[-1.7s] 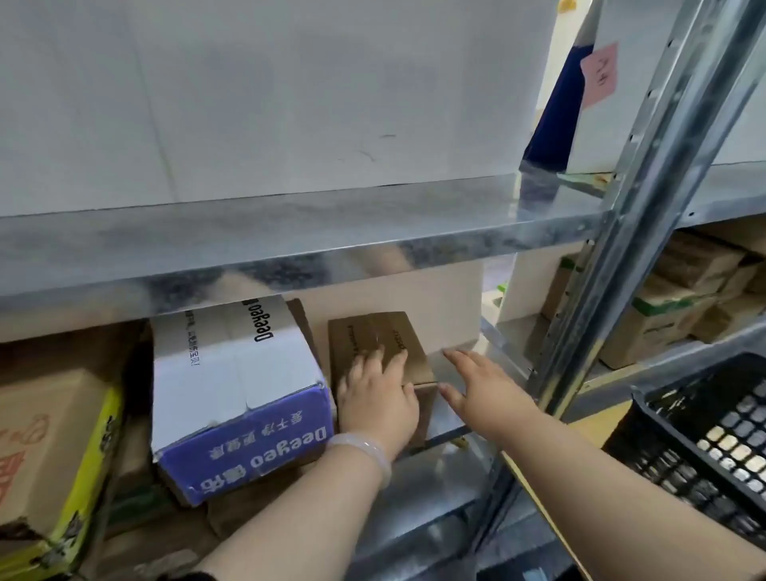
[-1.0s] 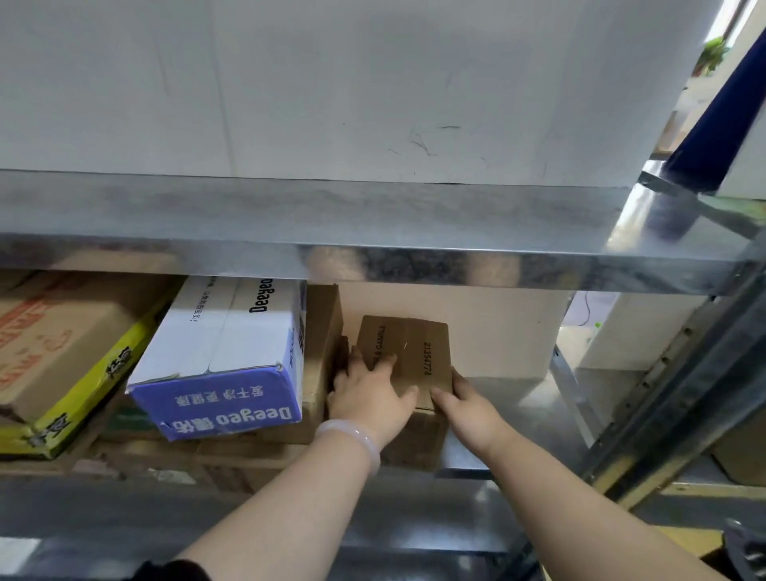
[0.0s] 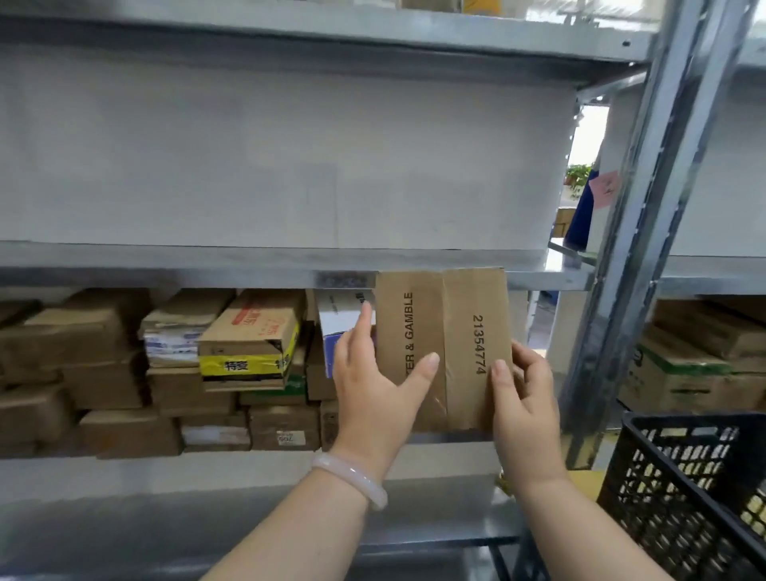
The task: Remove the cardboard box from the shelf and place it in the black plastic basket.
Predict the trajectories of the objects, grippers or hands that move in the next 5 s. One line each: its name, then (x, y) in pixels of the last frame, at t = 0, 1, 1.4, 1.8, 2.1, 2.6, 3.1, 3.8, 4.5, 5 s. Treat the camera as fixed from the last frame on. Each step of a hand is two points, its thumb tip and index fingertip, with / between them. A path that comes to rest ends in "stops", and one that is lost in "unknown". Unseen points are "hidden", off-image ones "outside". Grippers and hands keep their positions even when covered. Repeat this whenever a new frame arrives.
small brown P&G cardboard box: (443, 350) outside outside outside outside outside outside outside outside outside
left hand: (434, 357)/(369, 302) outside outside outside outside outside outside outside outside outside
right hand: (496, 363)/(503, 340) outside outside outside outside outside outside outside outside outside

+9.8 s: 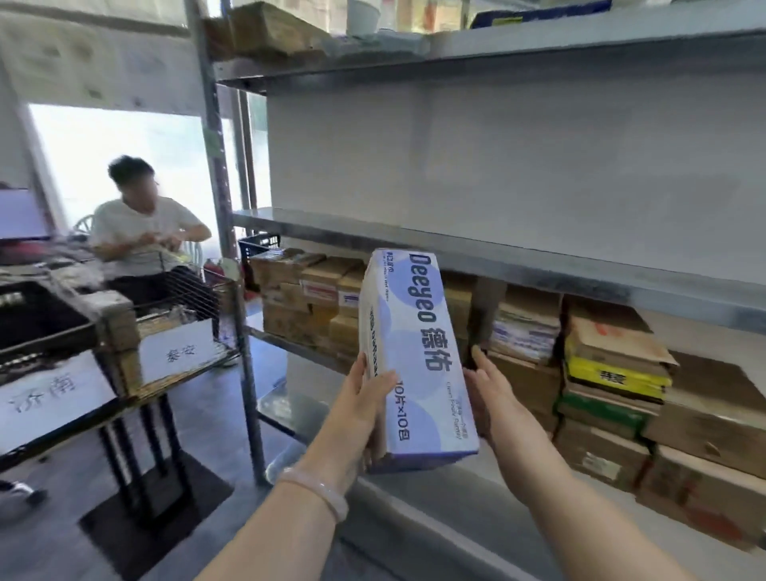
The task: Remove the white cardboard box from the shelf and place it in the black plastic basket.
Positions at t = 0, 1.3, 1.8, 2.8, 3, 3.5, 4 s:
white and blue Deeyeo box: (415, 357) (170, 287) (125, 257) (136, 311) (134, 324) (129, 347) (122, 311)
left hand: (409, 373)/(394, 352) (169, 308)/(143, 289) (123, 266)/(103, 253) (95, 279)/(85, 269) (91, 282)/(81, 270) (98, 283)/(88, 273) (118, 278)/(108, 265)
right hand: (470, 353)/(464, 338) (193, 302)/(198, 273) (147, 273)/(148, 254) (136, 303)/(134, 301) (129, 313)/(131, 313) (146, 347)/(127, 335) (125, 291)/(123, 267)

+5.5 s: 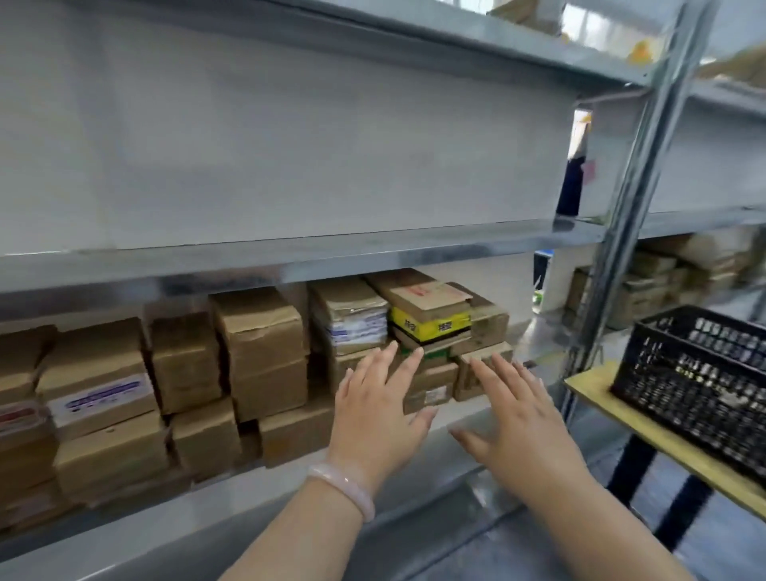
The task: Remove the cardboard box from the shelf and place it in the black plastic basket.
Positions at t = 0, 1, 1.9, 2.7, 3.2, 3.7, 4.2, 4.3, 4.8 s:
brown box with yellow and red tape: (481, 319) (481, 319) (470, 307) (552, 300) (561, 299) (487, 501) outside outside outside
left hand: (436, 397)/(421, 337) (519, 318)/(506, 292) (485, 310)/(463, 298) (555, 327)/(525, 304) (543, 341)/(500, 311) (528, 504)/(357, 550) outside outside unknown
right hand: (447, 416)/(476, 343) (525, 317)/(533, 287) (489, 308)/(483, 301) (587, 308)/(579, 299) (603, 329)/(561, 286) (511, 544)/(505, 501) outside/(186, 507) outside/(123, 512) outside

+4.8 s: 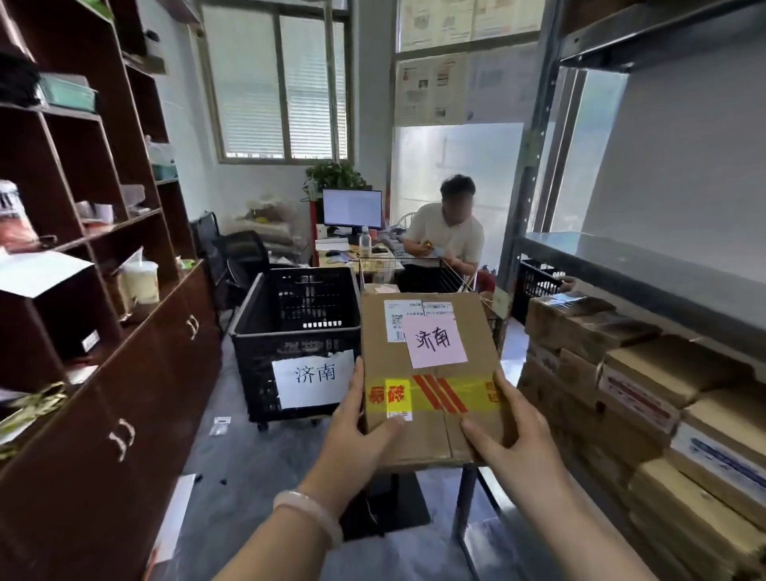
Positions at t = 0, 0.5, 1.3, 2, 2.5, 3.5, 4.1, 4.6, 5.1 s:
brown box with yellow and red tape: (429, 377) (328, 280) (309, 281) (321, 312) (316, 306) (308, 291) hidden hidden hidden
left hand: (408, 413)/(364, 349) (318, 310)/(295, 273) (306, 298)/(293, 282) (320, 334)/(307, 322) (323, 326)/(312, 316) (440, 356)/(462, 311) unknown
right hand: (465, 417)/(500, 367) (348, 309)/(370, 277) (315, 298)/(332, 282) (324, 327)/(339, 315) (322, 321)/(331, 306) (432, 365)/(481, 339) unknown

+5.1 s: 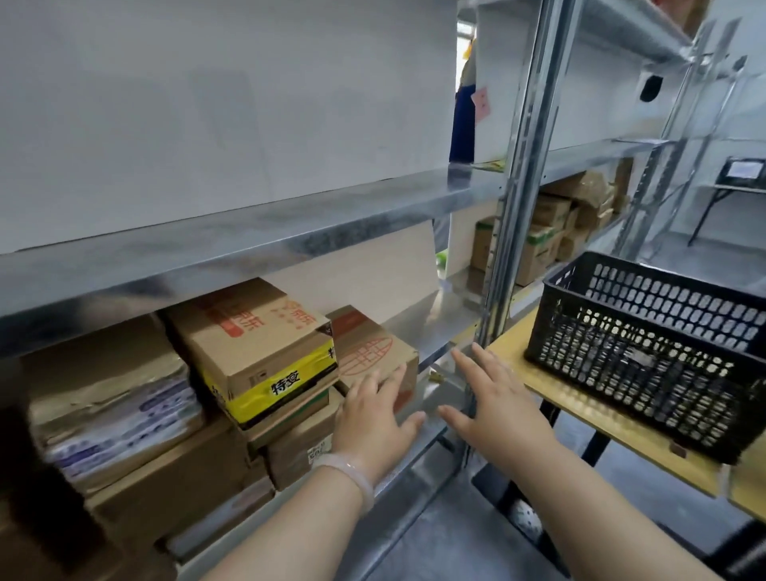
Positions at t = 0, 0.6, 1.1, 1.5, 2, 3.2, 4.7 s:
brown box with red leaf print: (373, 357) (373, 357) (371, 347) (419, 320) (501, 312) hidden hidden
left hand: (423, 405)/(401, 358) (380, 352)/(350, 330) (378, 351)/(345, 331) (423, 334)/(377, 314) (501, 352)/(426, 302) unknown
right hand: (436, 399)/(453, 337) (388, 337)/(389, 310) (384, 342)/(380, 333) (443, 323)/(436, 298) (553, 290)/(532, 263) unknown

